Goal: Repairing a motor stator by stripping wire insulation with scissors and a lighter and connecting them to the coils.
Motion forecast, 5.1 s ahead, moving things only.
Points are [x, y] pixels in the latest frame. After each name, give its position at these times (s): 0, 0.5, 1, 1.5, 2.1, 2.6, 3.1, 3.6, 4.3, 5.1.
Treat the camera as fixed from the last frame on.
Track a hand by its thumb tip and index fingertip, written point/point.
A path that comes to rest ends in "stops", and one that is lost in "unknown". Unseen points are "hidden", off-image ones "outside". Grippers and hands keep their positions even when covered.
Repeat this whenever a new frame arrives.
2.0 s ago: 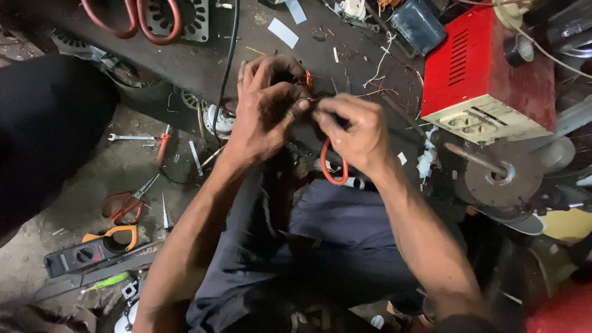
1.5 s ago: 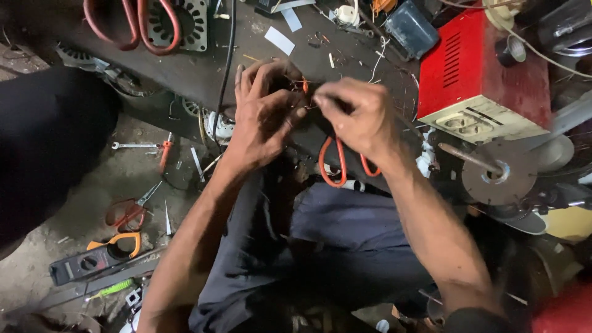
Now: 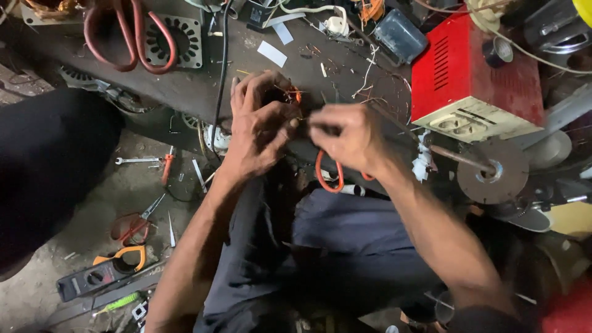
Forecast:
right hand: [313, 126]/[307, 124] [310, 135]/[304, 135] [308, 125]/[304, 126] [315, 109]/[309, 108] [315, 129]/[311, 132] [308, 119]/[310, 120] [303, 116]/[301, 115] [300, 118]/[302, 120] [304, 125]/[304, 127] [305, 123]/[307, 125]

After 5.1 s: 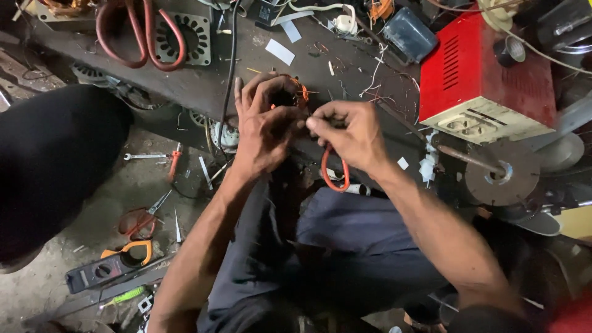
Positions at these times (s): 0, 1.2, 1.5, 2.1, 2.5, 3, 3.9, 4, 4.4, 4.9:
right hand: [310, 122]/[313, 124] [316, 130]/[311, 111] [314, 119]/[311, 122] [315, 122]/[310, 122] [314, 122]/[313, 114] [310, 126]/[312, 109] [312, 119]/[312, 117] [311, 123]/[312, 107] [311, 123]/[312, 129] [312, 123]/[314, 127]

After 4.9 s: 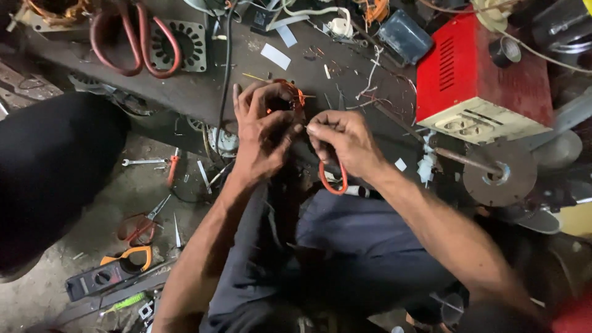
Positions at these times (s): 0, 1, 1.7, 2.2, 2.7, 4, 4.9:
orange-handled scissors: [334, 157] [353, 140] [345, 195] [335, 177] [335, 177] [380, 143] [391, 146]
small copper-wound motor stator: [282, 102] [293, 102] [294, 102] [299, 101] [297, 101] [295, 101] [293, 107]
left hand: [305, 126]/[300, 125] [312, 127]/[307, 123] [314, 125]/[306, 125] [319, 125]/[308, 125] [317, 127]/[310, 124] [304, 122]/[310, 125] [231, 166]/[229, 150]
right hand: [310, 130]/[311, 133] [359, 166]/[368, 147] [336, 200]/[338, 210] [321, 179]/[321, 189] [319, 177]/[322, 192] [371, 162]/[380, 149] [314, 103]/[316, 105]

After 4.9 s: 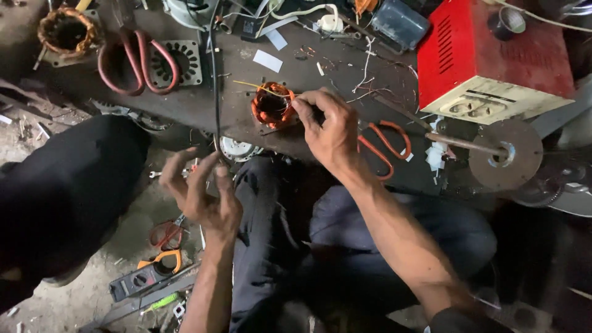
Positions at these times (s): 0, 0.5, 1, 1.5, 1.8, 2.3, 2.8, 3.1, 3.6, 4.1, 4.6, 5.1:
orange-handled scissors: [370, 132] [370, 132] [370, 132] [370, 132] [370, 132] [370, 132] [367, 128] [380, 138] [351, 191] [313, 177] [312, 169] [314, 168]
left hand: [219, 167]/[216, 152] [228, 173]/[224, 160] [278, 144]/[269, 140] [276, 159]/[265, 155] [280, 171]/[270, 166] [287, 134]/[295, 132] [287, 135]/[289, 144] [288, 134]/[296, 139] [302, 121]/[301, 122] [299, 122]/[301, 121] [298, 129]/[301, 121] [295, 125]/[298, 124]
right hand: [295, 100]/[298, 101] [333, 137]/[312, 121] [315, 149]/[308, 148] [282, 138]/[264, 134] [289, 139]/[285, 131] [319, 141]/[318, 139] [354, 123]/[362, 115] [370, 123]/[375, 108] [354, 166]/[342, 159] [309, 144]/[310, 140] [309, 130]/[309, 120] [309, 130]/[309, 122]

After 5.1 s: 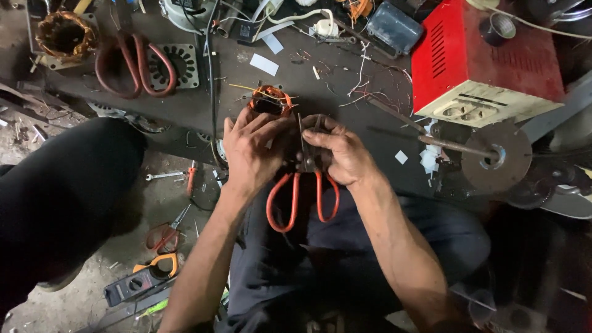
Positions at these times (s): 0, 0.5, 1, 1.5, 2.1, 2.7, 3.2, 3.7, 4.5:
orange-handled scissors: [307, 171] [317, 169] [356, 178] [340, 144] [344, 141] stops
thin reddish insulated wire: hidden hidden hidden hidden [364, 95] [394, 98] [367, 132] [334, 166] [283, 245]
left hand: [287, 128]/[291, 128] [288, 125]/[290, 127] [297, 125]/[297, 124] [297, 121]/[300, 124] [291, 174]/[284, 163] [312, 199]/[310, 191] [383, 155]/[378, 134] [309, 150]/[324, 156] [274, 247]/[281, 248]
right hand: [302, 133]/[302, 125] [315, 131]/[314, 123] [337, 155]/[343, 133] [333, 113]/[337, 93] [374, 80]/[376, 85] [397, 99]/[397, 101] [389, 150]/[386, 147] [389, 160]/[387, 163] [300, 233]/[302, 240]

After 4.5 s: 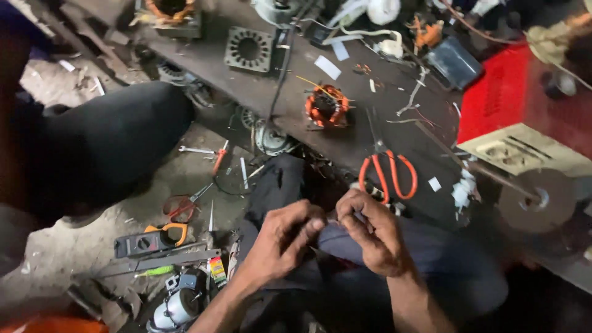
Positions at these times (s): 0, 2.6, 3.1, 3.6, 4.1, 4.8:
thin reddish insulated wire: [327, 222] hidden [361, 175] [379, 175] [416, 156] [434, 157]
small dark lighter: hidden hidden [398, 192] [405, 185] [420, 166] [417, 172]
left hand: [321, 220]/[323, 225] [254, 23]/[235, 21] [362, 176]/[363, 179] [377, 175]/[376, 180] [420, 158]/[416, 164] [437, 158]/[431, 165]
right hand: [347, 214]/[344, 223] [365, 201]/[362, 195] [397, 196]/[394, 184] [397, 176]/[390, 175] [436, 153]/[417, 149] [428, 154]/[411, 156]

